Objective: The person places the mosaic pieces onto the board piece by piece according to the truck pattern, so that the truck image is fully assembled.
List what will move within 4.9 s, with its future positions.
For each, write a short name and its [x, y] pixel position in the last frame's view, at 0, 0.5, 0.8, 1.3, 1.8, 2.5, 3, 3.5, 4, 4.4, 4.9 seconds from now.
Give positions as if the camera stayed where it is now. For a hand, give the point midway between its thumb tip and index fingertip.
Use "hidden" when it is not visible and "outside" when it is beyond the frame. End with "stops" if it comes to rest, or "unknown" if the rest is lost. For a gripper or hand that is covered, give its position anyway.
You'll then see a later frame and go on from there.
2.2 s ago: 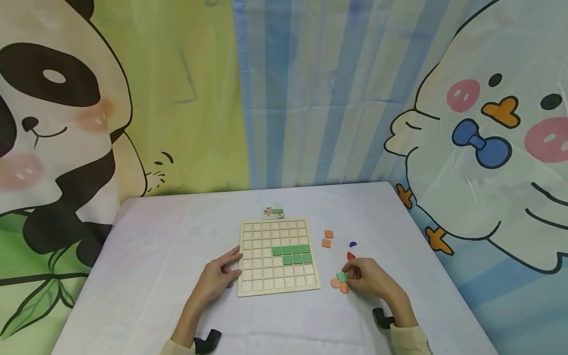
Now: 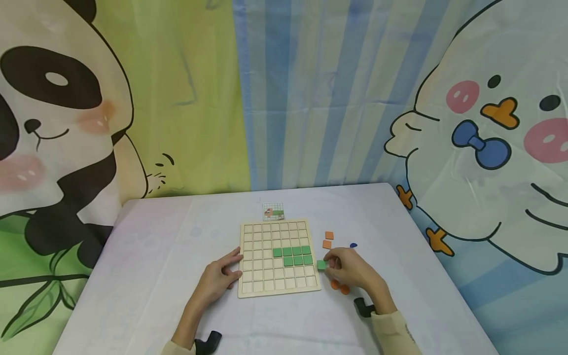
green square tile: [322, 265] [314, 263] [308, 263] [302, 264] [294, 263] [289, 261] [286, 261] [281, 261] stops
right hand: [325, 269] [315, 266] [311, 266] [303, 267] [295, 266] [289, 264] [286, 264] [282, 264] stops

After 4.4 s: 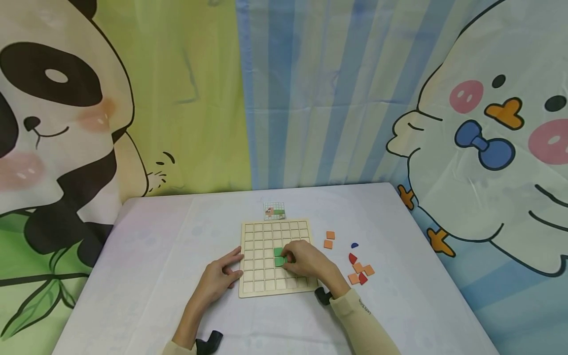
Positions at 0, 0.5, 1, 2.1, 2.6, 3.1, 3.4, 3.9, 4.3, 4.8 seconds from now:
orange square tile: [328, 244] [328, 244] [328, 244] [328, 244] [328, 244] [328, 245] [328, 244] [326, 245] [321, 247] [310, 252]
right hand: [279, 264] [280, 265] [283, 263] [325, 246] [329, 248] [330, 249] [329, 248] [328, 249] [321, 251] [311, 254]

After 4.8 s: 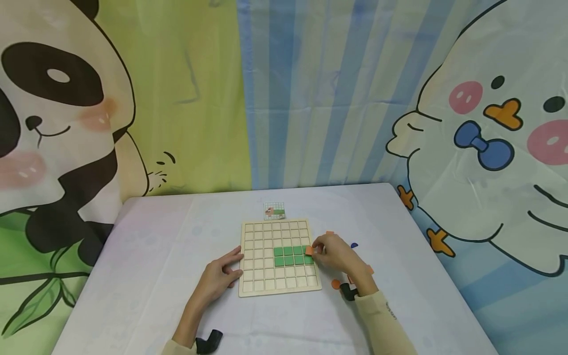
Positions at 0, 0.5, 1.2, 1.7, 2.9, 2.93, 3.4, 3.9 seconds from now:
orange square tile: [310, 251] [302, 254] [291, 256] [282, 260] [272, 262] stops
right hand: [311, 254] [302, 257] [292, 260] [283, 265] [272, 266] stops

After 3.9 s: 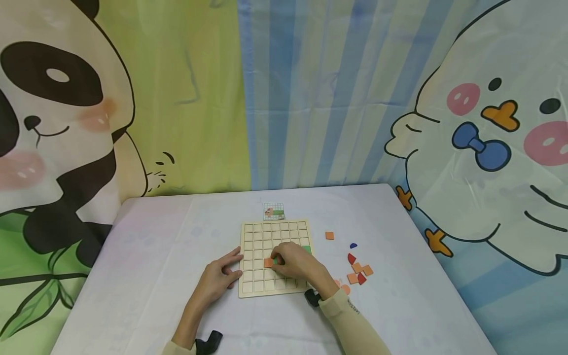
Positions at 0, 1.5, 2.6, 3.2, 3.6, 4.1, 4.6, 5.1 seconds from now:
orange square tile: [329, 236] hidden [329, 235] [329, 235] [327, 236] [319, 237] [305, 242] [292, 250]
right hand: [269, 265] [313, 240] [330, 238] [330, 237] [328, 238] [318, 240] [305, 245] [292, 253]

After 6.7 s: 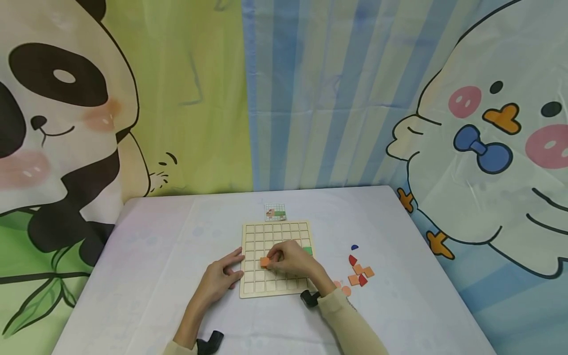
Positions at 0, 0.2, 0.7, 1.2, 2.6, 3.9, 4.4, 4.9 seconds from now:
right hand: [264, 265] [263, 266] [260, 267] [259, 266] [302, 267] [369, 274] stops

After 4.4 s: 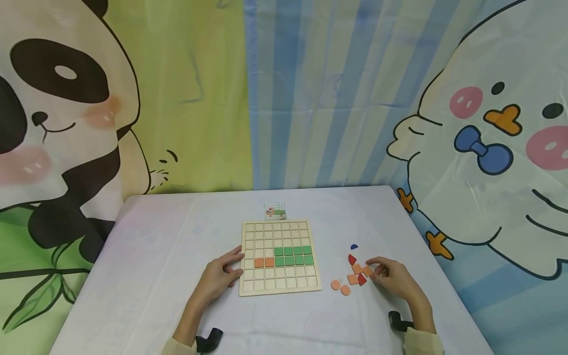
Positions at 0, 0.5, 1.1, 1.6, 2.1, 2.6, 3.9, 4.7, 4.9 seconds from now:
orange square tile: [367, 271] [368, 270] [367, 270] [368, 269] [361, 265] [346, 259] [316, 253] [290, 259] [282, 261]
right hand: [368, 273] [368, 274] [368, 274] [369, 273] [361, 270] [346, 263] [314, 257] [290, 261] [282, 264]

